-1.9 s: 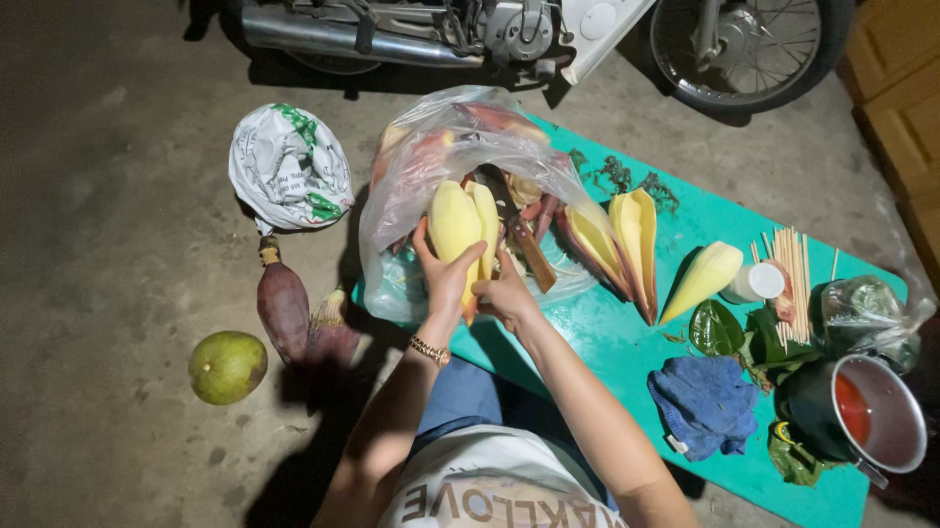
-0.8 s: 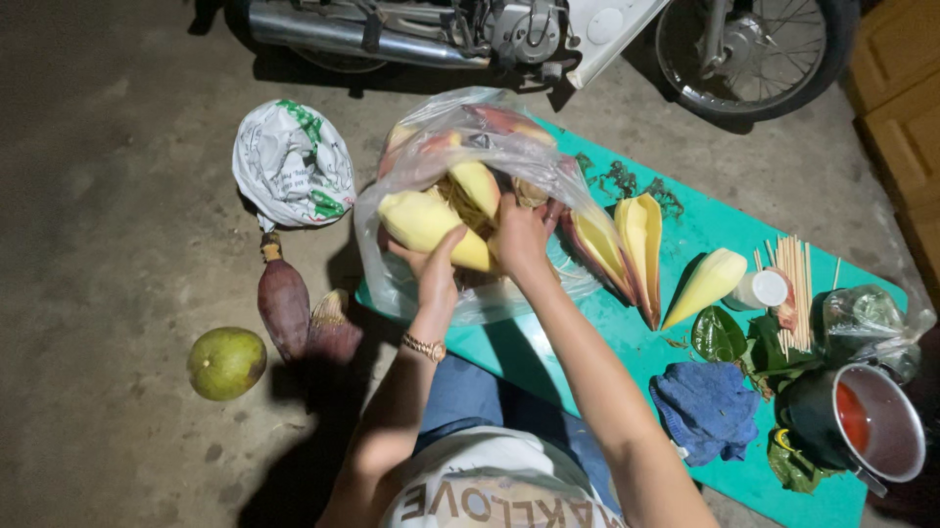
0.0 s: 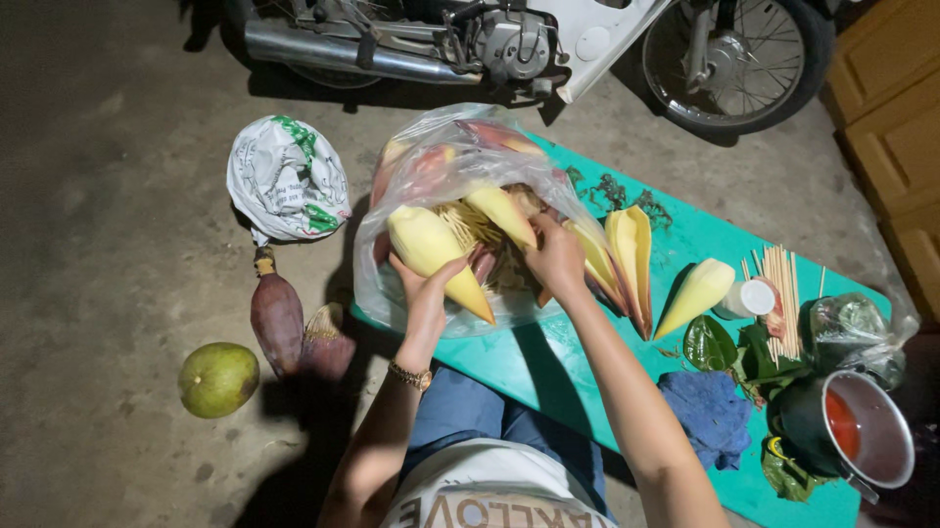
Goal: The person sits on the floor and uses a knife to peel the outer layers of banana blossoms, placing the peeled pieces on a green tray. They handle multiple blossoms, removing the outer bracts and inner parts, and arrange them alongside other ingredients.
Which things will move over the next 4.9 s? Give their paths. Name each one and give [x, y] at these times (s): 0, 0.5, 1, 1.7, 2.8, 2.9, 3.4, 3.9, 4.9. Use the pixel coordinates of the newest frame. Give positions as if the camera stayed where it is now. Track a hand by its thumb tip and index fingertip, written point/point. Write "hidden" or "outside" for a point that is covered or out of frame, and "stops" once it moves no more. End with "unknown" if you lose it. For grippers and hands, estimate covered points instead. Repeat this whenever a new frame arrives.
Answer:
large peeled banana blossom: [433, 255] [438, 270] [448, 279] [450, 277] [451, 254] [452, 255] [456, 254] [453, 245] [462, 268]
pale yellow blossom bract: [502, 214] [658, 236] [642, 251] [628, 245] [630, 258] stops
wooden-handled knife: [533, 256] [533, 256] [533, 256] [533, 256] [520, 289] [511, 287] [509, 285] [487, 253] hidden
left hand: [460, 260]/[406, 234] [468, 278]/[415, 241] [475, 286]/[429, 247] [473, 301]/[433, 243] [470, 278]/[437, 229] [470, 280]/[438, 230] [468, 289]/[441, 232] [472, 270]/[438, 225] [467, 274]/[464, 227]
right hand: [528, 245]/[531, 222] [654, 260]/[648, 260] [638, 273]/[650, 277] [629, 270]/[651, 256] [543, 337]/[554, 327] [539, 343]/[549, 331] [554, 355]/[556, 340] [528, 313]/[529, 300] [523, 254]/[538, 240]

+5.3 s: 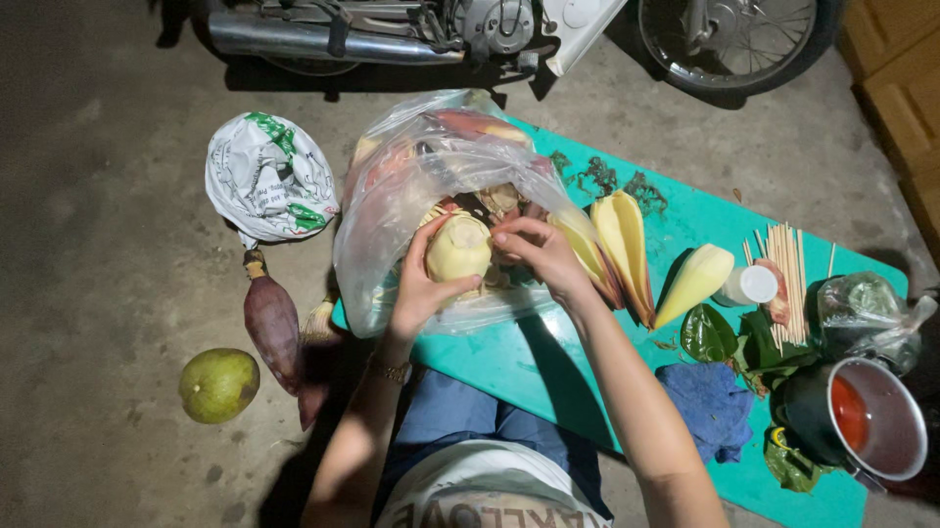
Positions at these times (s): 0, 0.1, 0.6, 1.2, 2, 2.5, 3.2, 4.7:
large peeled banana blossom: [458, 251] [460, 255] [468, 260] [462, 260] [464, 255] [458, 258] [466, 244] [467, 227]
left hand: [478, 282]/[450, 216] [482, 285]/[455, 221] [487, 294]/[464, 228] [482, 289]/[454, 227] [487, 283]/[461, 222] [474, 270]/[450, 215] [491, 255]/[442, 213] [484, 228]/[455, 200]
right hand: [501, 240]/[497, 238] [497, 243]/[500, 241] [504, 244]/[500, 239] [500, 252]/[492, 237] [499, 245]/[488, 222] [493, 246]/[497, 217] [483, 272]/[483, 239] [483, 278]/[491, 222]

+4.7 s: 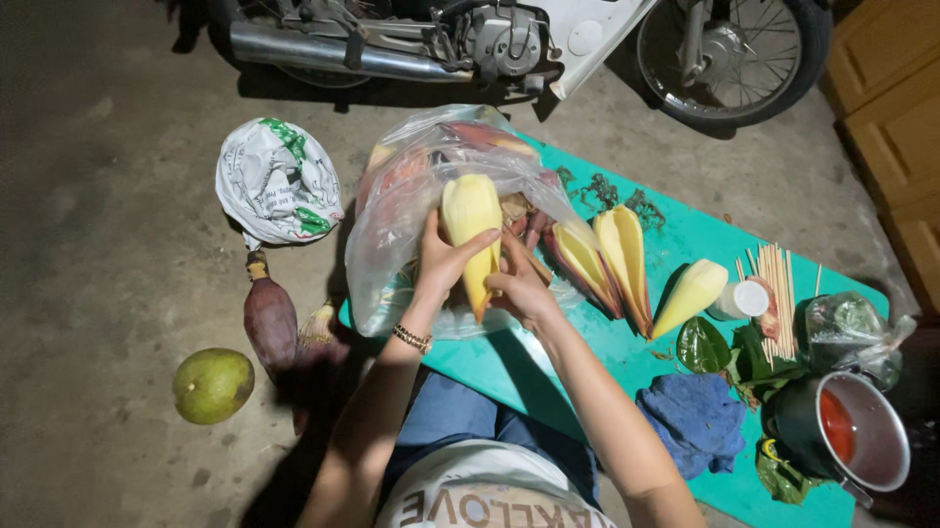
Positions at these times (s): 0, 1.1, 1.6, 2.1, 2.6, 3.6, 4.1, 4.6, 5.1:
large peeled banana blossom: [473, 235] [469, 243] [475, 252] [454, 239] [421, 151] [365, 216] [409, 237] [426, 256] [418, 247]
pale yellow blossom bract: hidden hidden [508, 232] [517, 218] [526, 166] [528, 172] [456, 182] [468, 181] [581, 172]
left hand: [491, 235]/[463, 208] [488, 266]/[460, 221] [486, 268]/[476, 232] [459, 265]/[453, 214] [428, 177]/[415, 124] [388, 243]/[359, 197] [431, 252]/[393, 206] [446, 290]/[411, 220] [438, 277]/[402, 217]
right hand: [487, 285]/[494, 232] [505, 288]/[511, 253] [513, 247]/[509, 203] [503, 239]/[502, 209] [507, 184]/[527, 159] [516, 197]/[554, 156] [479, 210]/[481, 166] [486, 201]/[493, 187] [572, 185]/[578, 173]

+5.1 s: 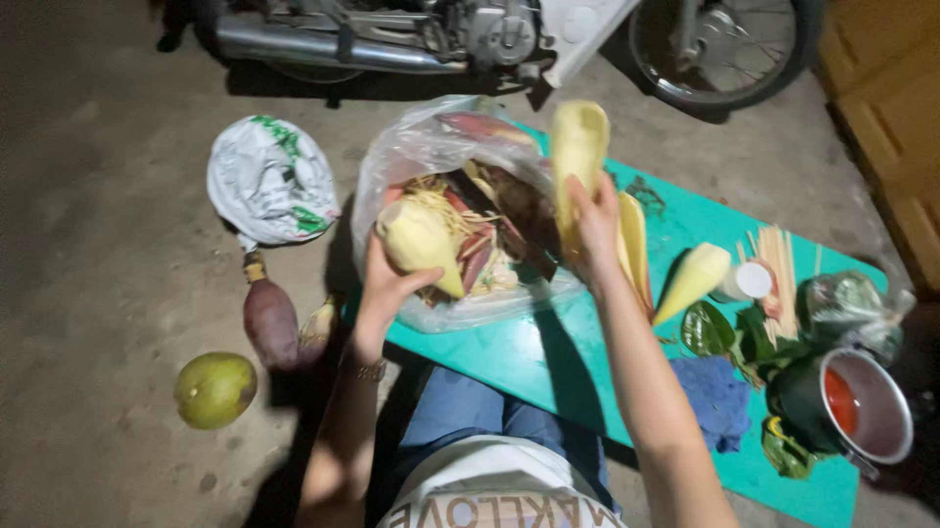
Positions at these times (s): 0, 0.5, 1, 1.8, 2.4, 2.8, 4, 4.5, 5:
large peeled banana blossom: [419, 243] [459, 263] [446, 260] [444, 259] [438, 262] [439, 262] [410, 259] [404, 261] [494, 276]
pale yellow blossom bract: [579, 164] [637, 237] [621, 231] [617, 220] [626, 233] [626, 237] stops
wooden-handled knife: [507, 229] [507, 229] [507, 229] [507, 229] [507, 229] [507, 229] [507, 229] [475, 236] [489, 228]
left hand: [439, 273]/[402, 214] [475, 292]/[452, 235] [461, 286]/[435, 237] [460, 285]/[433, 237] [453, 285]/[429, 236] [452, 284]/[429, 236] [407, 267]/[395, 241] [407, 269]/[379, 245] [512, 293]/[480, 247]
right hand: [570, 178]/[575, 165] [645, 245]/[653, 237] [623, 249]/[632, 249] [616, 247]/[613, 231] [634, 272]/[635, 248] [630, 262]/[637, 256] [585, 281]/[593, 280] [507, 291]/[514, 252] [500, 319]/[525, 274]

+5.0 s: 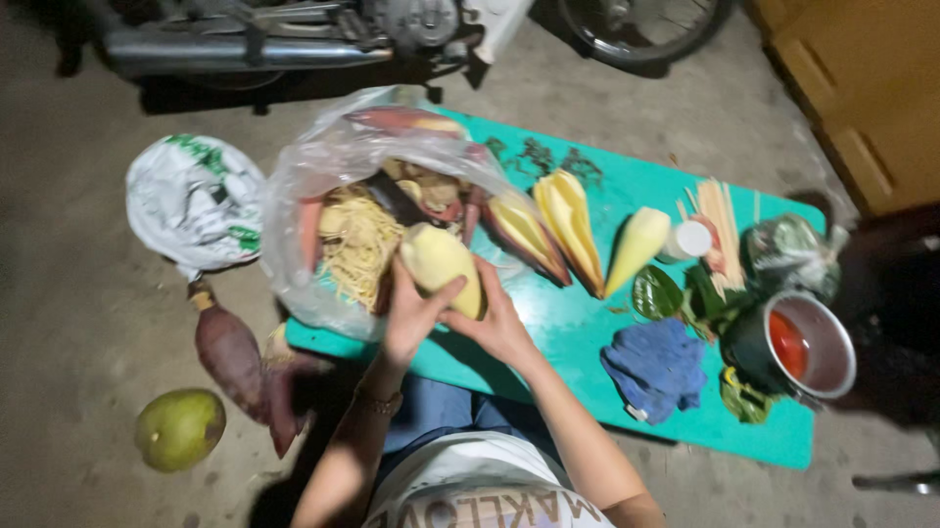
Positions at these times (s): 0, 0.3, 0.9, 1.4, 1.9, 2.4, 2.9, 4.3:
large peeled banana blossom: [439, 265] [588, 246] [588, 213] [448, 264] [410, 288] [372, 291] [409, 290] [465, 274]
slim peeled banana blossom: [637, 246] [637, 246] [637, 246] [637, 246] [640, 235] [524, 242] [459, 279] [503, 250]
stack of red-purple bracts: [524, 235] [524, 235] [524, 235] [524, 235] [524, 235] [524, 235] [524, 235] [526, 215]
left hand: [460, 281]/[421, 237] [527, 297]/[517, 249] [440, 310]/[438, 288] [464, 267]/[439, 229] [424, 287]/[399, 247] [373, 280]/[355, 262] [410, 289]/[390, 268] [476, 284]/[441, 265]
right hand: [453, 309]/[472, 258] [572, 276]/[603, 252] [576, 238]/[611, 224] [529, 268]/[549, 247] [614, 245]/[655, 237] [533, 268]/[549, 241] [468, 306]/[458, 280] [522, 258]/[535, 237]

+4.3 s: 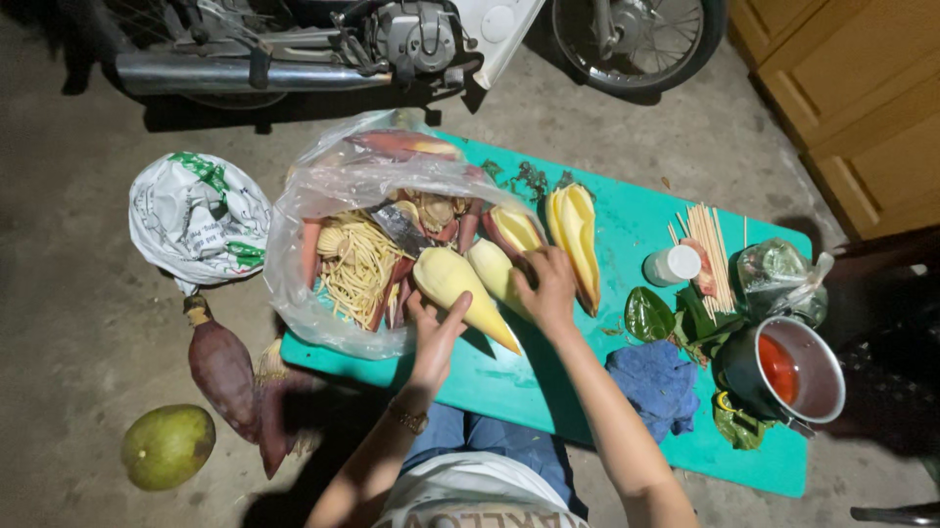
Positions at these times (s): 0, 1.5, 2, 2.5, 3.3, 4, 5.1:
large peeled banana blossom: [457, 290] [468, 268] stops
stack of red-purple bracts: [517, 235] [604, 178] [506, 180] [515, 194] stops
blue cloth: [654, 387] [654, 387] [654, 387] [642, 369] [607, 213] [601, 162] [550, 348]
left hand: [466, 300]/[433, 281] [473, 280]/[420, 246] [465, 297]/[415, 254] [464, 302]/[420, 259] [459, 311]/[427, 266] [459, 310]/[435, 270] [516, 357]/[513, 328]
right hand: [513, 277]/[526, 256] [588, 216]/[606, 208] [503, 208]/[513, 199] [629, 347]/[668, 329] [595, 231]/[617, 205] [599, 151]/[619, 134] [525, 372]/[554, 342]

